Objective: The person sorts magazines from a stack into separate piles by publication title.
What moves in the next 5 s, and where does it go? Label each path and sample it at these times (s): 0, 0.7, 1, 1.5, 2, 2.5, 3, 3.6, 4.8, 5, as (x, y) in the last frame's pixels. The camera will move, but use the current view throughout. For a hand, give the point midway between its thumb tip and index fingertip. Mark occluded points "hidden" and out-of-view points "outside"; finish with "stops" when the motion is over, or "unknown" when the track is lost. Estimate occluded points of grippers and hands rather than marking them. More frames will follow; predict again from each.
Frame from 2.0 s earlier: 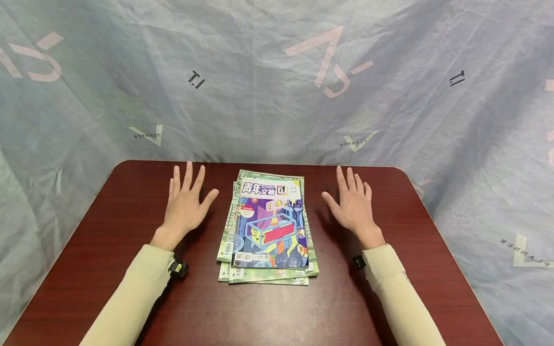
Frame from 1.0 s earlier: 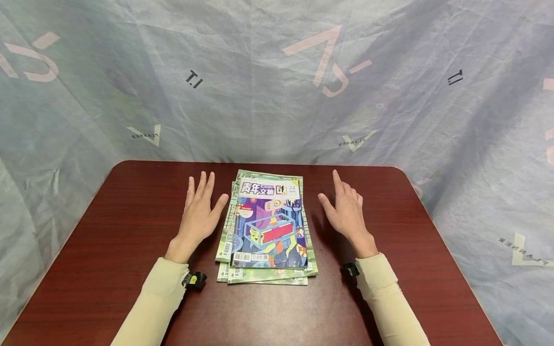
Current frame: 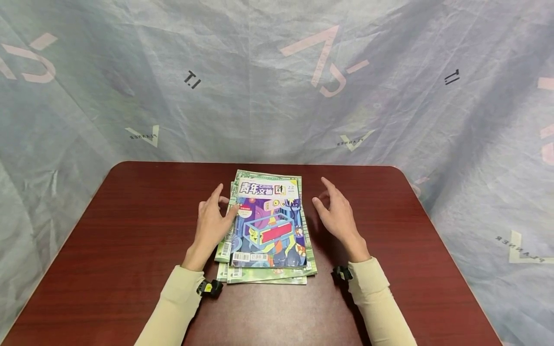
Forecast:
purple illustrated magazine: (268, 221) (268, 221) (268, 221) (268, 220) (269, 219) (271, 220) (271, 220) (271, 219) (291, 205) (301, 202)
left hand: (230, 194) (234, 199) (236, 202) (237, 212) (238, 213) (239, 213) (240, 215) (240, 214) (259, 202) (268, 199)
right hand: (319, 188) (307, 200) (303, 207) (299, 212) (299, 213) (299, 209) (300, 208) (298, 209) (320, 196) (330, 192)

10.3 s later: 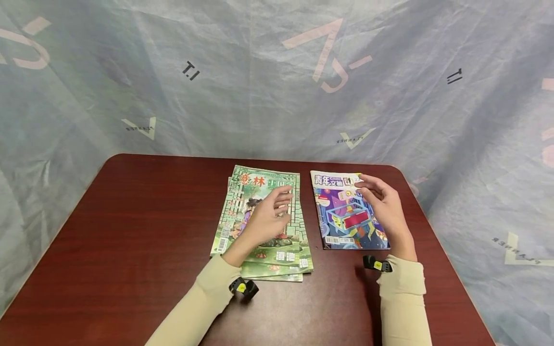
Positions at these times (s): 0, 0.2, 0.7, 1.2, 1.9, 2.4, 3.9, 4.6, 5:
left hand: (292, 201) (278, 197) (243, 190) (230, 186) (222, 195) (226, 204) (226, 208) (227, 207) (231, 208)
right hand: (362, 181) (359, 179) (343, 179) (327, 183) (308, 193) (302, 201) stops

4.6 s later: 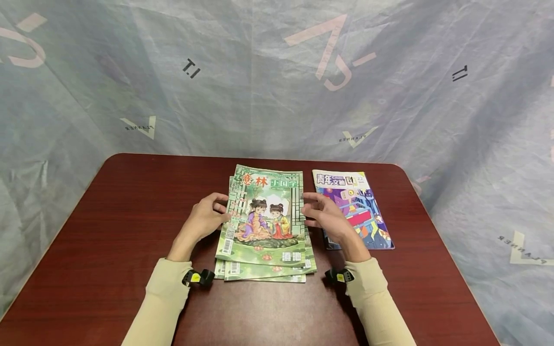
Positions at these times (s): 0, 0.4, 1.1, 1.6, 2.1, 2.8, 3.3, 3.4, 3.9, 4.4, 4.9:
green illustrated magazine: (265, 214) (268, 215) (268, 215) (269, 215) (253, 211) (220, 208) (198, 211) (194, 211) (179, 213) (169, 217) (171, 221)
left hand: (230, 207) (234, 208) (234, 209) (234, 208) (218, 206) (180, 201) (158, 206) (154, 207) (135, 208) (126, 212) (128, 215)
right hand: (303, 201) (304, 203) (304, 204) (303, 203) (289, 201) (257, 199) (237, 202) (234, 203) (216, 204) (204, 206) (207, 208)

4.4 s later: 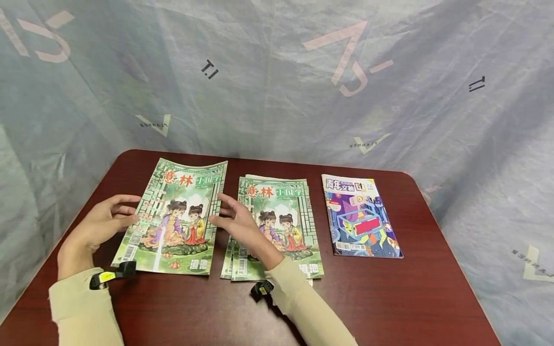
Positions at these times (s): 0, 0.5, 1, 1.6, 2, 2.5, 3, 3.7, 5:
left hand: (137, 208) (138, 211) (138, 212) (139, 208) (146, 196) (173, 188) (206, 191) (228, 200) (239, 212)
right hand: (213, 205) (216, 207) (215, 210) (212, 212) (217, 208) (242, 199) (269, 193) (295, 195) (315, 206)

